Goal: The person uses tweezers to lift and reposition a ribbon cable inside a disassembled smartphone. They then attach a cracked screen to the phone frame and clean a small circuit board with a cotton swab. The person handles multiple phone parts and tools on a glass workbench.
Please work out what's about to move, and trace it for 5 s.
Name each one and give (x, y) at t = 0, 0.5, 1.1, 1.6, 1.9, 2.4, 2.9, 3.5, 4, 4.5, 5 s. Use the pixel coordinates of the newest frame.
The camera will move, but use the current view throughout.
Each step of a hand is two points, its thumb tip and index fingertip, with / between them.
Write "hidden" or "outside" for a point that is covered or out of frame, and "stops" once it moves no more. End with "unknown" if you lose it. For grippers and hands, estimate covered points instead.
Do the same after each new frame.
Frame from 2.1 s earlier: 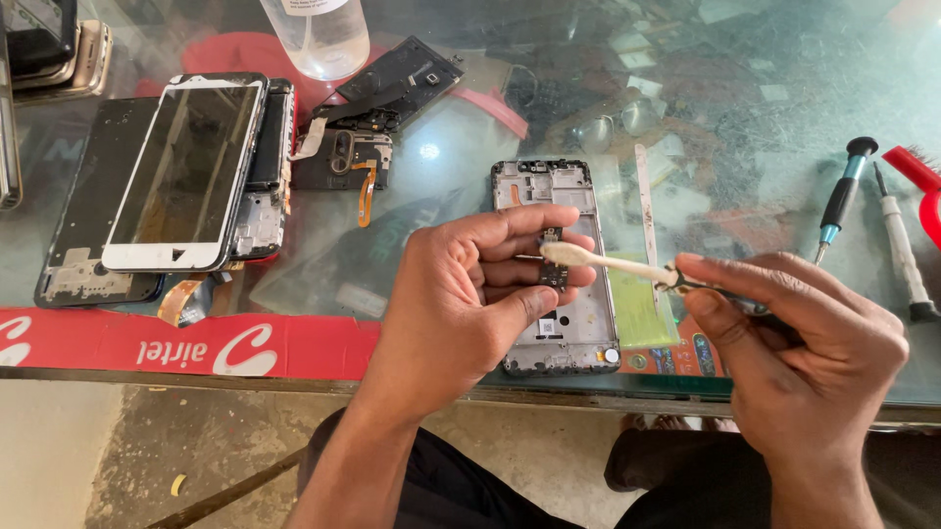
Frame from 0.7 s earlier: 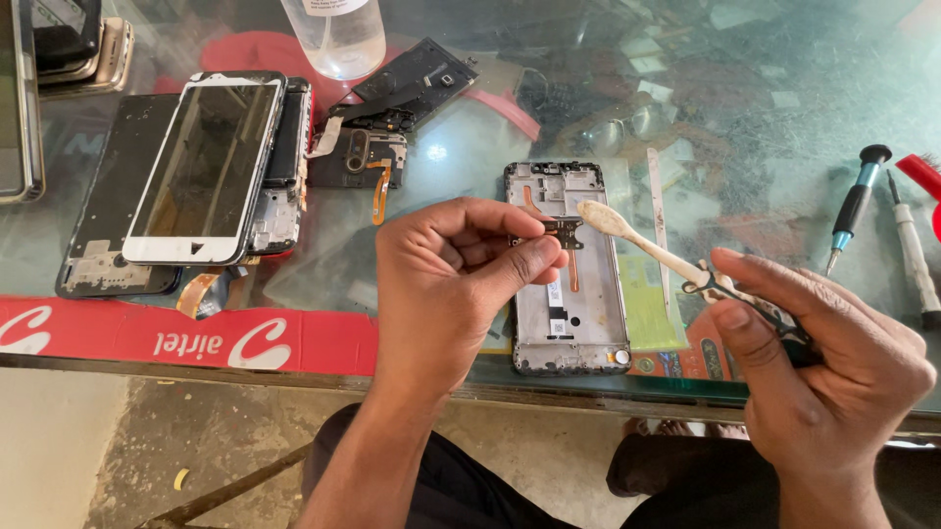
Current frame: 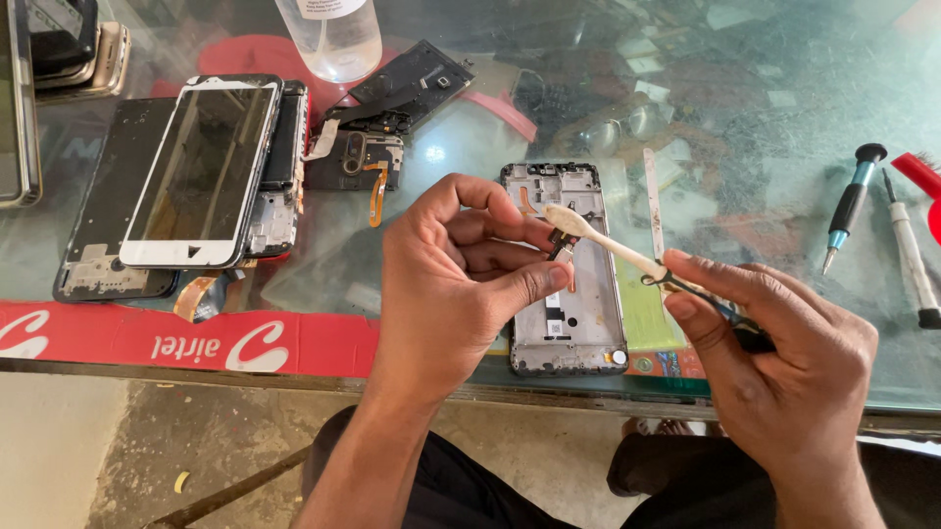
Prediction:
toothbrush with white and green handle: (656, 270) (650, 284) (684, 266) (655, 274) (649, 286) (652, 300) (657, 298) (665, 273) (653, 301) (667, 292) (664, 292)
small black circuit board: (560, 242) (558, 232) (547, 224) (550, 236) (549, 235) (552, 233) (553, 234) (544, 236) (548, 235) (528, 217) (540, 231)
left hand: (562, 266)/(517, 227) (557, 265)/(521, 221) (558, 263)/(539, 193) (564, 275)/(545, 207) (564, 276)/(548, 214) (563, 277)/(547, 212) (564, 277)/(548, 210) (558, 272)/(540, 214) (556, 273)/(543, 211) (531, 228)/(517, 192) (524, 235)/(514, 195)
right hand: (673, 295)/(687, 257) (669, 301)/(678, 265) (703, 287)/(726, 252) (683, 296)/(696, 256) (671, 300)/(680, 260) (676, 309)/(681, 273) (683, 304)/(690, 266) (692, 296)/(700, 258) (682, 308)/(682, 270) (698, 302)/(710, 269) (698, 296)/(710, 270)

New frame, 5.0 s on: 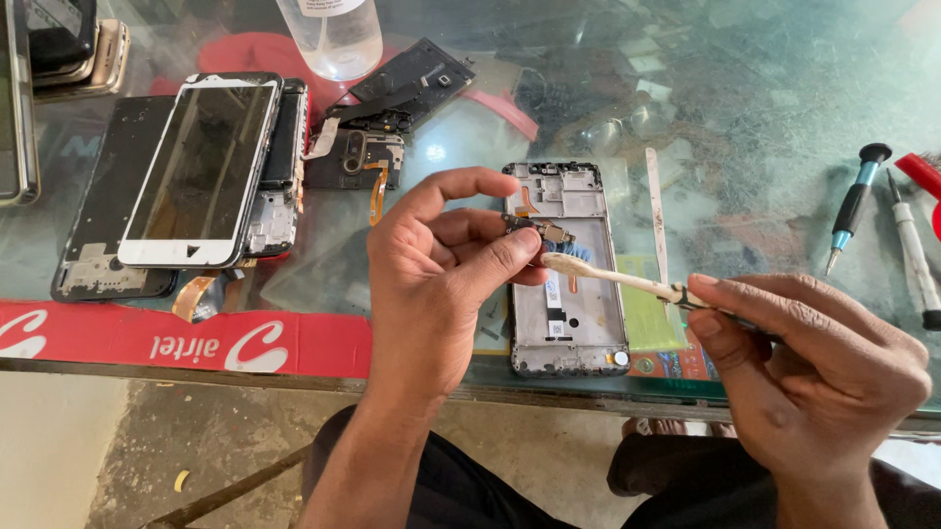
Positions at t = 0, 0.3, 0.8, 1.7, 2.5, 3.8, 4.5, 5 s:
toothbrush with white and green handle: (666, 292) (662, 281) (666, 282) (687, 257) (654, 273) (680, 283) (675, 279) (661, 289)
small black circuit board: (541, 231) (553, 235) (561, 250) (553, 224) (544, 241) (547, 245) stops
left hand: (525, 235)/(515, 195) (520, 233)/(535, 216) (532, 244)/(549, 233) (525, 224)/(538, 214) (522, 227)/(539, 216) (542, 249)/(535, 241) (546, 253)/(537, 250) (541, 249)/(528, 260)
right hand: (700, 297)/(712, 271) (700, 290)/(704, 262) (704, 285)/(709, 263) (720, 276)/(732, 250) (679, 287)/(695, 252) (718, 290)/(728, 260) (710, 287)/(720, 261) (689, 304)/(704, 275)

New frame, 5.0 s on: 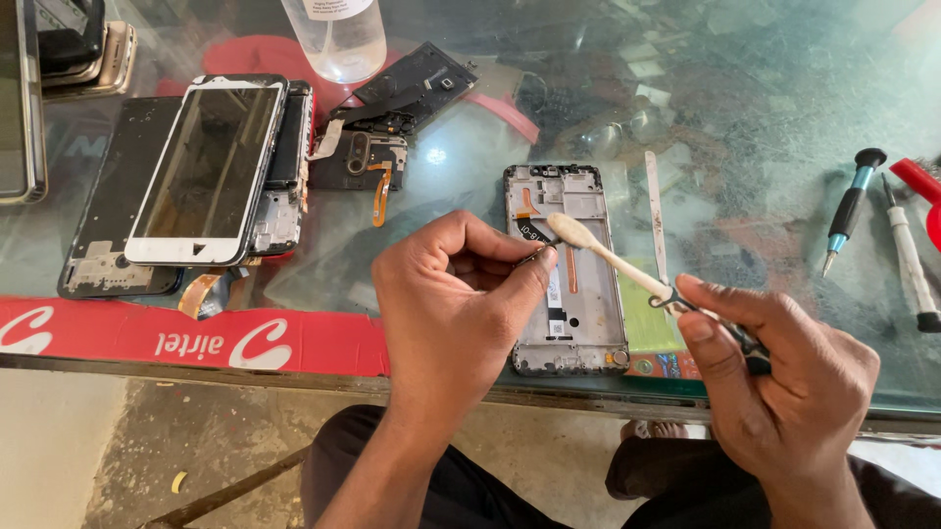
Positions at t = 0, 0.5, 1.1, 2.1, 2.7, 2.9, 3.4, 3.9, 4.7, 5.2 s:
toothbrush with white and green handle: (660, 291) (672, 294) (646, 294) (645, 282) (640, 291) (639, 304) (638, 297) (638, 297) (621, 297) (680, 253)
grey open phone frame with ribbon cable: (566, 269) (566, 269) (566, 269) (566, 269) (566, 269) (566, 269) (566, 269) (566, 269) (552, 282) (544, 346)
right hand: (688, 306)/(702, 278) (704, 307)/(718, 288) (667, 314)/(691, 293) (670, 307)/(692, 282) (664, 311)/(681, 284) (654, 317)/(666, 292) (663, 311)/(675, 284) (661, 315)/(679, 292) (643, 317)/(655, 292) (701, 282)/(738, 270)

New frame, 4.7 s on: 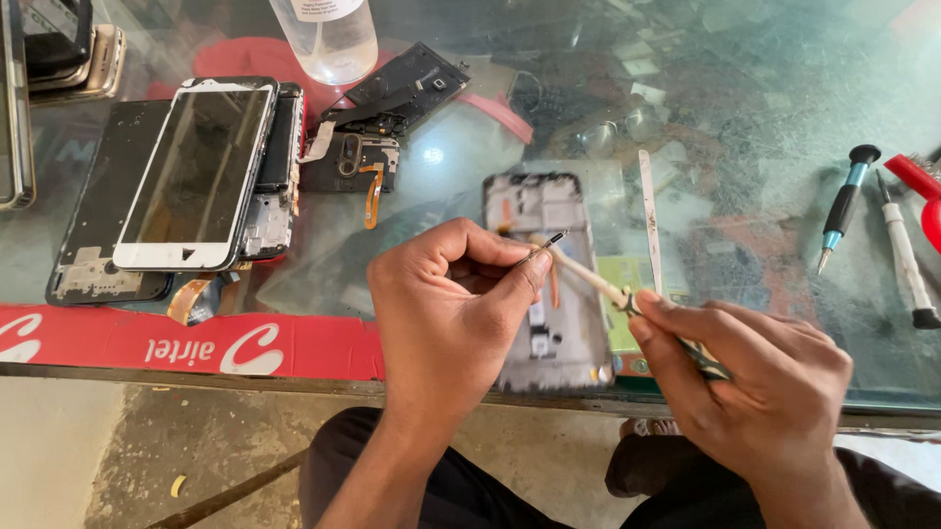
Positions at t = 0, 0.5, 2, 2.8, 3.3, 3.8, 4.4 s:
toothbrush with white and green handle: (617, 297) (676, 252) (663, 293) (711, 274) (663, 297) (660, 293) (675, 292)
grey open phone frame with ribbon cable: (547, 282) (542, 346) (556, 282) stops
right hand: (640, 316)/(651, 291) (697, 281)/(734, 268) (688, 310)/(717, 293) (718, 292)/(741, 274) (688, 314)/(713, 293) (688, 312)/(712, 291) (713, 305)/(726, 302)

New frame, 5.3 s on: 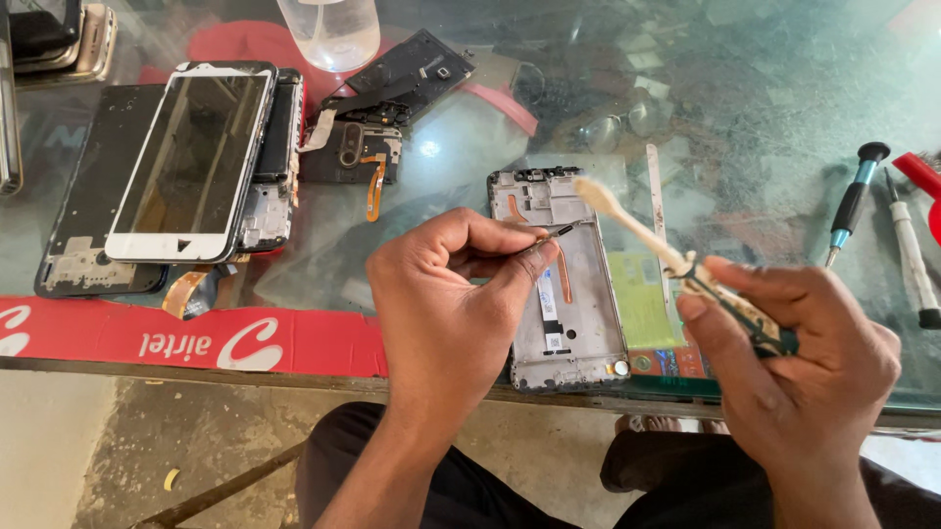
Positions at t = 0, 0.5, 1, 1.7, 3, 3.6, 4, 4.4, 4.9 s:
toothbrush with white and green handle: (681, 264) (682, 270) (639, 315) (709, 274) (678, 143) (664, 161) (657, 158) (663, 164) (653, 169)
small black circuit board: (554, 234) (553, 234) (554, 234) (537, 222) (555, 145) (558, 139) (564, 158) (566, 166) (565, 158)
left hand: (544, 243)/(532, 247) (544, 241)/(532, 246) (531, 244)/(529, 243) (543, 240)/(535, 208) (561, 169)/(571, 144) (569, 174)/(568, 119) (565, 191)/(588, 109) (555, 195)/(588, 132) (562, 196)/(588, 125)
right hand: (709, 294)/(734, 280) (708, 290)/(737, 279) (664, 337)/(690, 310) (733, 304)/(758, 270) (664, 153)/(681, 178) (679, 155)/(666, 145) (676, 161)/(660, 143) (678, 182)/(661, 156) (677, 181)/(661, 167)

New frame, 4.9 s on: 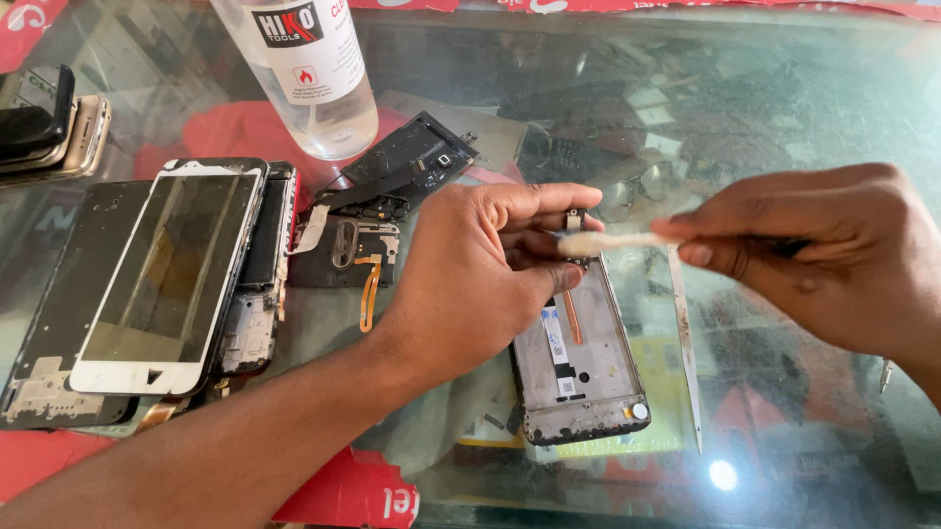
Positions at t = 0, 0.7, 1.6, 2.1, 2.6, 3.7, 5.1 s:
toothbrush with white and green handle: (670, 240) (671, 252) (679, 233) (681, 244) (684, 263) (707, 204) (690, 216)
small black circuit board: (576, 235) (572, 233) (580, 258) (577, 243) (577, 240) (574, 226) (580, 233)
left hand: (574, 274)/(600, 202) (562, 264)/(591, 199) (567, 284)/(600, 222) (562, 277)/(562, 196) (559, 270)/(559, 202) (562, 259)/(583, 183) (567, 271)/(589, 192)
right hand: (698, 253)/(679, 237) (695, 261)/(669, 244) (701, 250)/(684, 232) (704, 250)/(687, 235) (700, 268)/(676, 252) (732, 217)/(716, 196) (696, 238)/(678, 204)

